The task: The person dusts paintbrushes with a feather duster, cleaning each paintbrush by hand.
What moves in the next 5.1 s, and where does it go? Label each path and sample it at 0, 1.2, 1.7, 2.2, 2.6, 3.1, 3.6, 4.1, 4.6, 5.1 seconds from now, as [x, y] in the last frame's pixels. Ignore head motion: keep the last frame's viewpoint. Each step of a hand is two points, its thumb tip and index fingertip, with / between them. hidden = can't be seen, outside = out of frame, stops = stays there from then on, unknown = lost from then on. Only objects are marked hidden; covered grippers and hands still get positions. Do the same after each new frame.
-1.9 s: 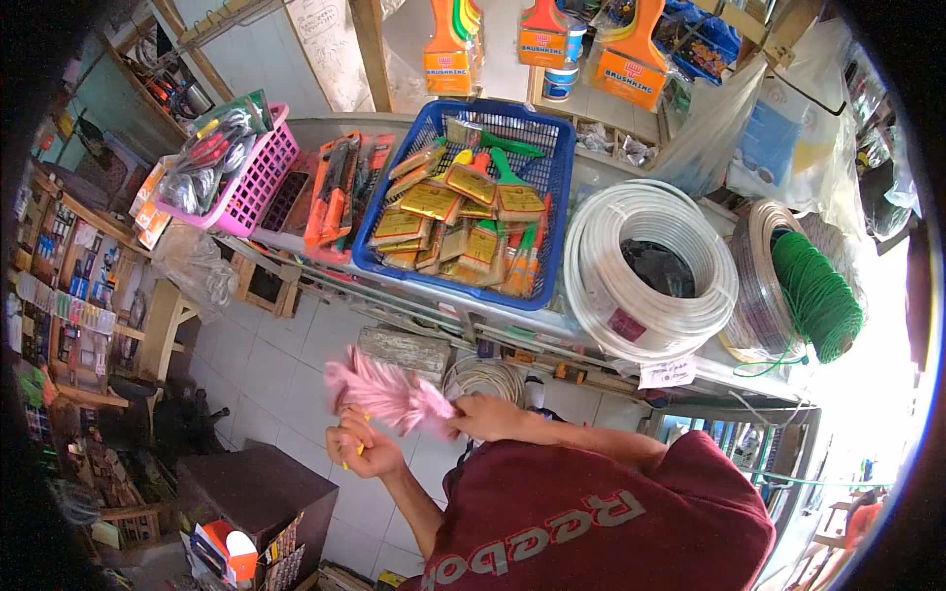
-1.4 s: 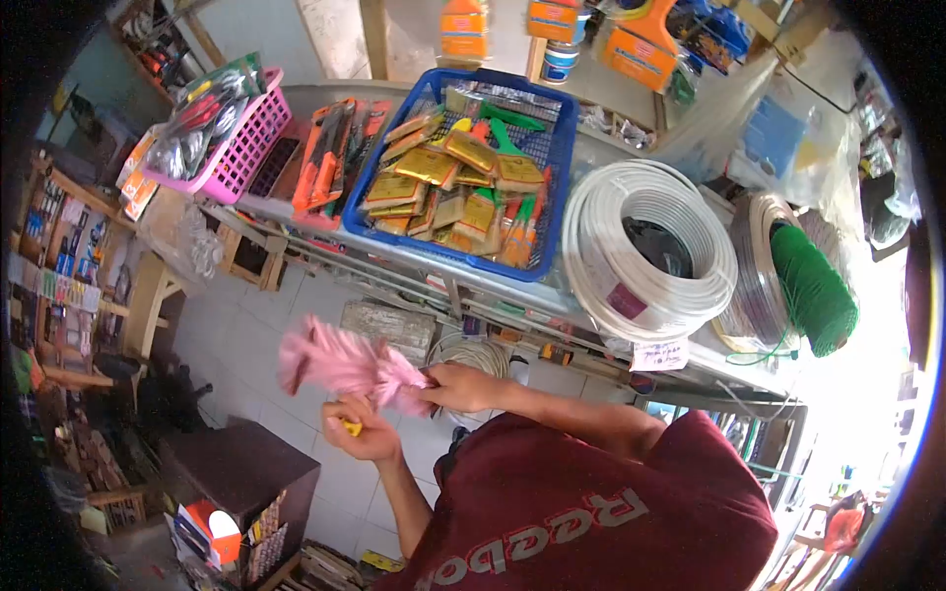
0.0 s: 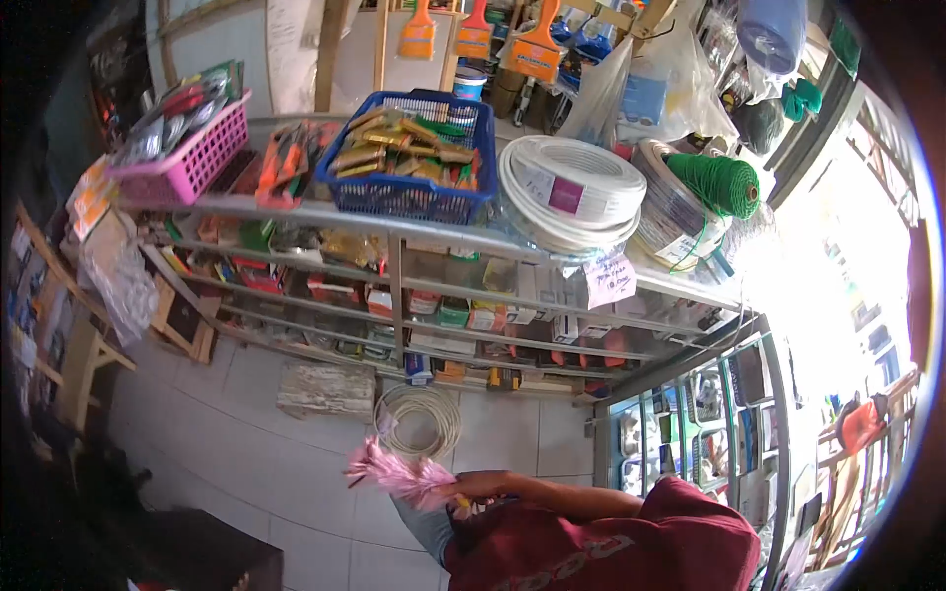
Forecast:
pink feather duster: [405, 474] [377, 419] [324, 342] [336, 330] [367, 308] [380, 307] [373, 278] [378, 241] [388, 268] [398, 251]
yellow-handled paintbrush: [463, 504] [425, 469] [372, 329] [341, 319] [369, 336] [338, 266] [358, 285] [341, 286] [336, 296] [330, 309]
left hand: [445, 511]/[452, 518] [380, 519]/[377, 521] [390, 374]/[395, 383] [400, 367]/[396, 361] [385, 318]/[381, 322] [355, 301]/[373, 305] [358, 295]/[385, 305] [351, 313]/[376, 320] [348, 319]/[370, 335] [339, 340]/[360, 352]
right hand: [436, 490]/[454, 508] [408, 448]/[422, 468] [374, 374]/[374, 375] [402, 328]/[388, 319] [433, 315]/[424, 310] [441, 307]/[430, 309] [430, 302]/[417, 298] [417, 291]/[408, 282] [436, 312]/[424, 314] [434, 325]/[428, 328]

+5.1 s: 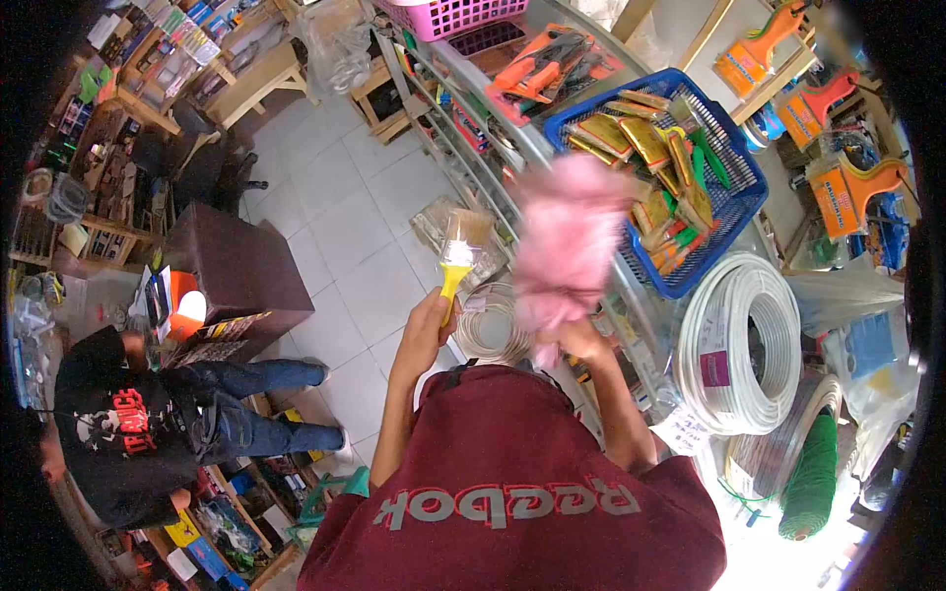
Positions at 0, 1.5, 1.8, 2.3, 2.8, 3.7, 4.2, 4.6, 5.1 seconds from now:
pink feather duster: [566, 248] [423, 192] [396, 165] [407, 80] [388, 76] [356, 129] [371, 133] [375, 97] [362, 111]
yellow-handled paintbrush: [458, 262] [338, 244] [321, 199] [331, 84] [327, 70] [345, 77] [329, 73] [311, 83] [321, 80]
left hand: [441, 296]/[452, 310] [337, 286]/[332, 273] [318, 230]/[323, 228] [321, 101]/[331, 109] [314, 81]/[324, 90] [323, 102]/[330, 107] [312, 101]/[317, 109] [294, 92]/[309, 108] [301, 100]/[310, 115]
right hand: [530, 335]/[528, 326] [382, 264]/[380, 258] [375, 225]/[369, 215] [387, 128]/[386, 130] [399, 103]/[392, 98] [383, 135]/[384, 138] [408, 128]/[403, 133] [384, 118]/[384, 122] [387, 130]/[382, 132]

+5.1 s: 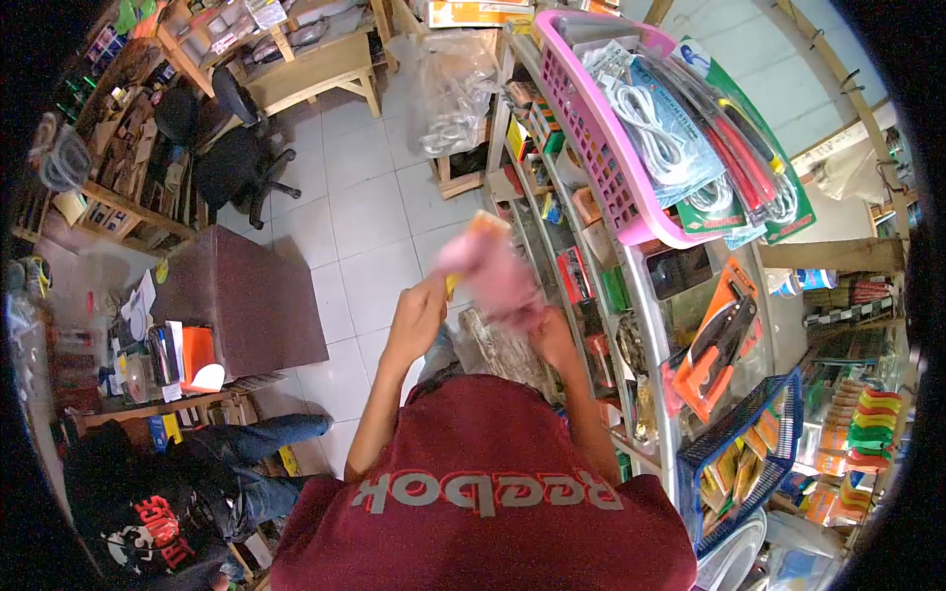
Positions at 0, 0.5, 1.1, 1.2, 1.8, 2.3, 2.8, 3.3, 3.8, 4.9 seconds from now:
pink feather duster: [495, 275] [504, 275] [557, 261] [488, 282] [517, 267] [490, 291] [548, 245] [571, 259] [523, 297] [523, 299]
yellow-handled paintbrush: [473, 248] [450, 253] [461, 260] [445, 281] [463, 269] [467, 248] [457, 265] [462, 277] [478, 314] [473, 312]
left hand: [440, 280]/[445, 301] [434, 275]/[434, 279] [443, 281]/[444, 288] [445, 283]/[446, 292] [444, 289]/[451, 312] [445, 286]/[452, 316] [437, 290]/[439, 318] [450, 304]/[440, 321] [470, 331]/[463, 340] [467, 330]/[461, 337]
right hand: [525, 326]/[516, 320] [535, 320]/[524, 313] [537, 326]/[528, 320] [527, 323]/[517, 319] [535, 319]/[524, 305] [521, 332]/[512, 319] [546, 296]/[549, 278] [541, 298]/[537, 290] [540, 335]/[542, 331] [531, 342]/[533, 339]

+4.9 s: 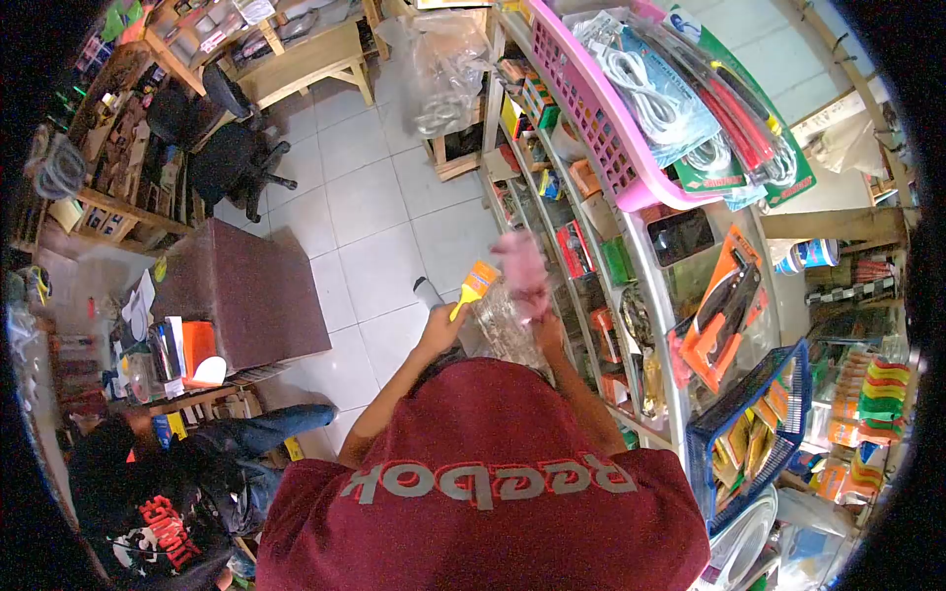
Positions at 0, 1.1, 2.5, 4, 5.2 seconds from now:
pink feather duster: [523, 275] [503, 288] [528, 267] [523, 284] [490, 309]
left hand: [468, 306]/[462, 314] [463, 286]/[474, 301] [463, 294]/[462, 286] [477, 298]/[484, 272] [458, 282]/[472, 272]
right hand: [533, 318]/[535, 315] [533, 312]/[532, 309] [538, 300]/[539, 296] [540, 318]/[541, 315] [517, 331]/[517, 328]

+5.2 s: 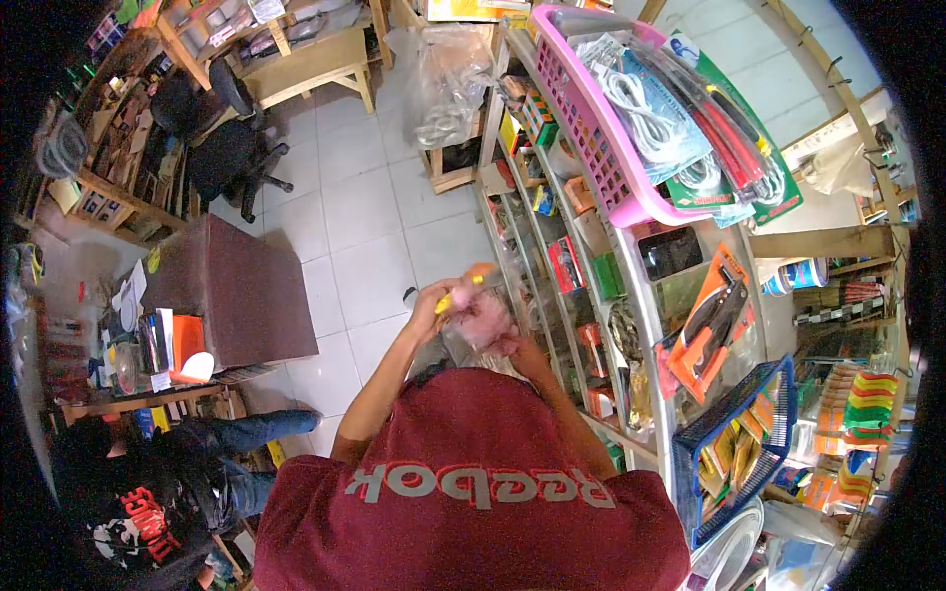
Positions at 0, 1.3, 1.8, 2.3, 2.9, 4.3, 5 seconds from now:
pink feather duster: [480, 319] [495, 309] [467, 339] [524, 268] [467, 355] [540, 506] [584, 512]
yellow-handled paintbrush: [463, 288] [462, 265] [463, 263] [463, 260] [468, 283] [667, 519] [861, 475]
left hand: [452, 290]/[465, 281] [459, 272]/[451, 248] [442, 289]/[461, 262] [441, 284]/[465, 256] [450, 304]/[463, 276] [689, 536]/[710, 519] unknown
right hand: [507, 342]/[506, 340] [521, 347]/[515, 337] [515, 347]/[509, 343] [525, 317]/[520, 305] [508, 364]/[503, 356] [510, 522]/[510, 525] [559, 538]/[559, 535]

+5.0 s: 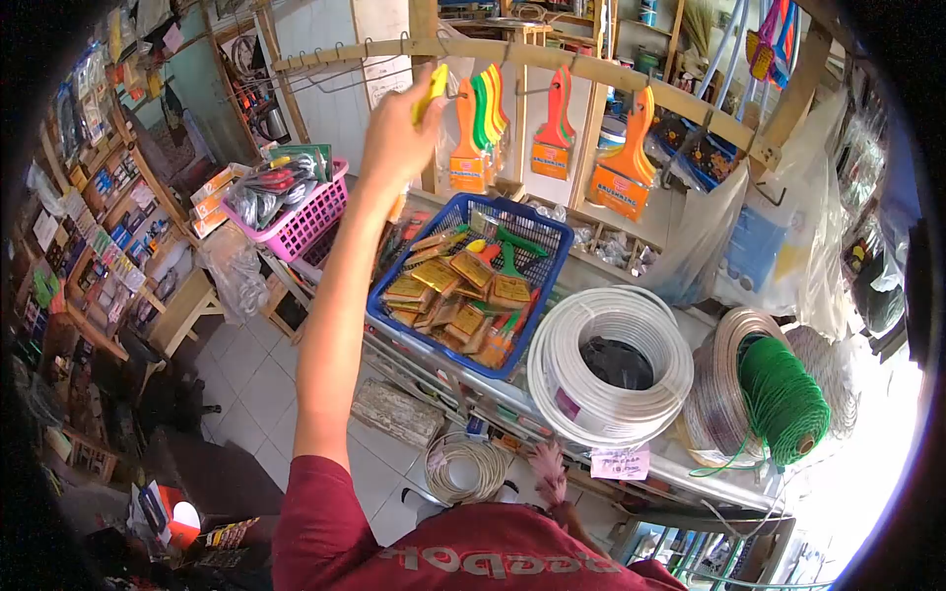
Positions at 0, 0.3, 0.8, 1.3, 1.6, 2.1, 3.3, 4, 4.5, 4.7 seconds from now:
pink feather duster: [548, 473] [555, 475] [561, 473] [553, 480] [558, 488] [560, 494] [567, 500] [475, 479] [355, 363] [360, 348]
yellow-handled paintbrush: [418, 126] [401, 156] [401, 153] [442, 159] [464, 146] stops
green-handled paintbrush: [500, 233] [500, 233] [500, 233] [500, 233] [500, 233] [500, 233] [540, 236] [337, 437] [315, 429] [289, 420]
left hand: [442, 101]/[430, 67] [441, 99]/[428, 68] [455, 99]/[448, 78] [472, 110]/[453, 110] [493, 105]/[476, 106] [469, 182]/[461, 178] [538, 241]/[545, 229] [323, 464]/[334, 456] [320, 444]/[330, 428] [295, 426]/[309, 416]
right hand: [549, 512]/[547, 510] [546, 491]/[544, 490] [558, 492]/[557, 491] [554, 503]/[553, 501] [547, 514]/[546, 512] [548, 528]/[548, 525] [555, 517]/[556, 513] [493, 493]/[489, 487] [366, 408]/[370, 410] [359, 403]/[367, 406]

